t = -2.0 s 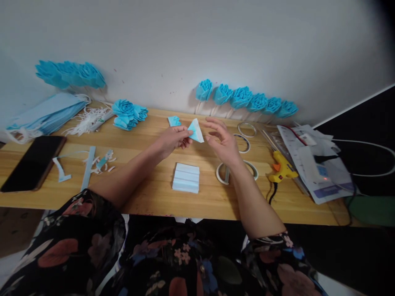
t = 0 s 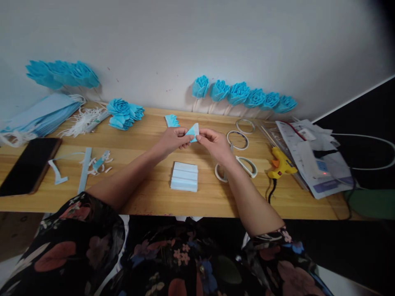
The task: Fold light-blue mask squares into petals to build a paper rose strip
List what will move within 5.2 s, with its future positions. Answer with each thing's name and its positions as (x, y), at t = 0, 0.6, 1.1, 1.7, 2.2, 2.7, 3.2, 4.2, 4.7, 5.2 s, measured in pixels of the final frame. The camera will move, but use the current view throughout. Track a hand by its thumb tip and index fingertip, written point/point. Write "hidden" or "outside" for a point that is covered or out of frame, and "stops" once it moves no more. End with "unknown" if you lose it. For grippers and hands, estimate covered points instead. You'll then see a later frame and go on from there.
folded light-blue mask square: (193, 132) (196, 143) (195, 139) (194, 137) (194, 138) (194, 136) (191, 135) (192, 134) (195, 138) (195, 140)
left hand: (195, 137)/(189, 141) (197, 145)/(190, 147) (198, 141)/(191, 143) (197, 137)/(191, 140) (197, 138)/(190, 142) (195, 136)/(190, 142) (193, 136)/(188, 140) (194, 135)/(188, 139) (195, 138)/(191, 142) (196, 140)/(190, 143)
right hand: (196, 137)/(192, 134) (195, 138)/(194, 137) (199, 136)/(190, 136) (202, 133)/(193, 127) (198, 132)/(200, 140) (197, 133)/(200, 140) (223, 119)/(217, 124) (231, 145)/(228, 147) (210, 131)/(206, 132) (207, 139)/(201, 137)

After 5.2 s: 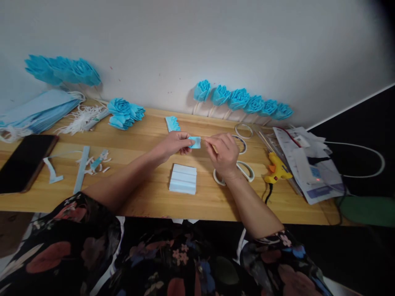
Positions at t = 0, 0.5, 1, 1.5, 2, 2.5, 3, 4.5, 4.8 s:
right hand: (207, 142)/(201, 140) (203, 143)/(199, 142) (202, 144)/(197, 143) (203, 143)/(199, 143) (201, 144)/(197, 144) (200, 144)/(196, 145) (201, 143)/(199, 135) (224, 151)/(220, 150) (224, 149)/(221, 150)

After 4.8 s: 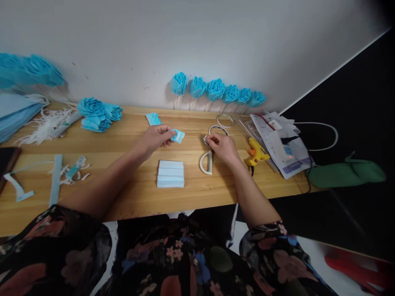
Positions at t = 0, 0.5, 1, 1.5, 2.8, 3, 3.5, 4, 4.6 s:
folded light-blue mask square: (178, 136) (178, 136) (178, 137) (178, 136) (181, 144) (179, 141) (181, 137) (180, 143) (179, 142)
left hand: (177, 133)/(173, 139) (177, 133)/(173, 139) (178, 133)/(173, 139) (177, 133)/(173, 139) (179, 138)/(177, 146) (179, 136)/(173, 143) (179, 133)/(177, 142) (180, 140)/(177, 148) (179, 138)/(175, 146)
right hand: (208, 140)/(205, 141) (207, 142)/(205, 142) (207, 142)/(205, 141) (208, 140)/(207, 142) (188, 133)/(186, 135) (182, 138)/(183, 140) (187, 131)/(188, 134) (187, 136)/(184, 139) (185, 139)/(182, 140)

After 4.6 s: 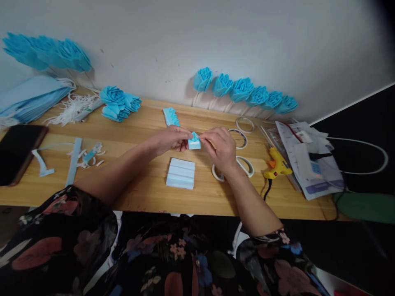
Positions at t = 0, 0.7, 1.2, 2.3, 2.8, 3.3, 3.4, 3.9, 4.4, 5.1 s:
folded light-blue mask square: (194, 141) (194, 137) (195, 144) (193, 126) (194, 127) (195, 127) (196, 127) (195, 126) (197, 127) (192, 127)
small white tape strip: hidden hidden hidden hidden hidden (222, 137) (216, 131) (205, 131) (215, 126) (204, 130)
left hand: (195, 137)/(190, 145) (192, 133)/(190, 141) (197, 136)/(193, 141) (193, 130)/(188, 136) (196, 131)/(192, 136) (195, 130)/(190, 136) (195, 130)/(191, 137) (195, 130)/(192, 135) (196, 131)/(194, 136) (191, 130)/(189, 135)
right hand: (201, 140)/(198, 140) (205, 134)/(200, 127) (197, 142)/(196, 128) (232, 141)/(229, 139) (222, 142)/(220, 143) (228, 135)/(224, 137) (223, 132)/(220, 134) (211, 134)/(208, 134) (221, 125)/(206, 130) (211, 131)/(205, 130)

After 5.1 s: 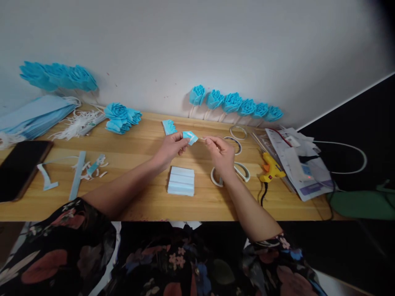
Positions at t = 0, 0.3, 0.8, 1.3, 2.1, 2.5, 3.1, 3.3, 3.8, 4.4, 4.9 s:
folded light-blue mask square: (190, 137) (192, 140) (193, 141) (192, 141) (192, 139) (196, 143) stops
left hand: (189, 139)/(187, 144) (192, 142)/(187, 147) (192, 143)/(188, 147) (192, 143)/(189, 147) (193, 141)/(191, 144) (197, 144)/(196, 140) (194, 147)/(189, 151) (192, 146)/(189, 150) (194, 148)/(189, 152) (195, 149)/(190, 152) (192, 148)/(190, 150)
right hand: (208, 140)/(202, 139) (205, 143)/(199, 142) (202, 144)/(197, 144) (201, 145)/(196, 145) (202, 144)/(198, 140) (195, 149)/(195, 136) (198, 148)/(197, 134) (199, 148)/(197, 135) (197, 150)/(194, 139) (196, 151)/(193, 138) (200, 147)/(196, 137)

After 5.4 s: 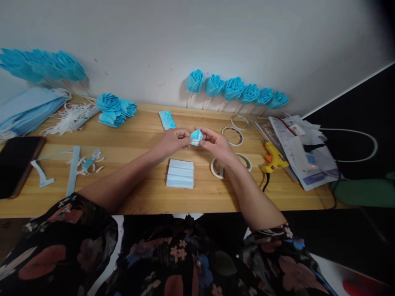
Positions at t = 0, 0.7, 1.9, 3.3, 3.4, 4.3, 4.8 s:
folded light-blue mask square: (196, 137) (193, 144) (193, 146) (195, 143) (196, 139) (197, 136) (198, 132)
left hand: (191, 141)/(189, 143) (195, 142)/(191, 143) (195, 141)/(192, 143) (196, 136)/(190, 142) (195, 133)/(190, 143) (191, 139)/(190, 142) (193, 136)/(190, 140)
right hand: (197, 142)/(193, 129) (192, 146)/(190, 129) (192, 143)/(190, 133) (195, 138)/(198, 140) (198, 135)/(200, 137) (196, 141)/(204, 146) (197, 139)/(204, 145)

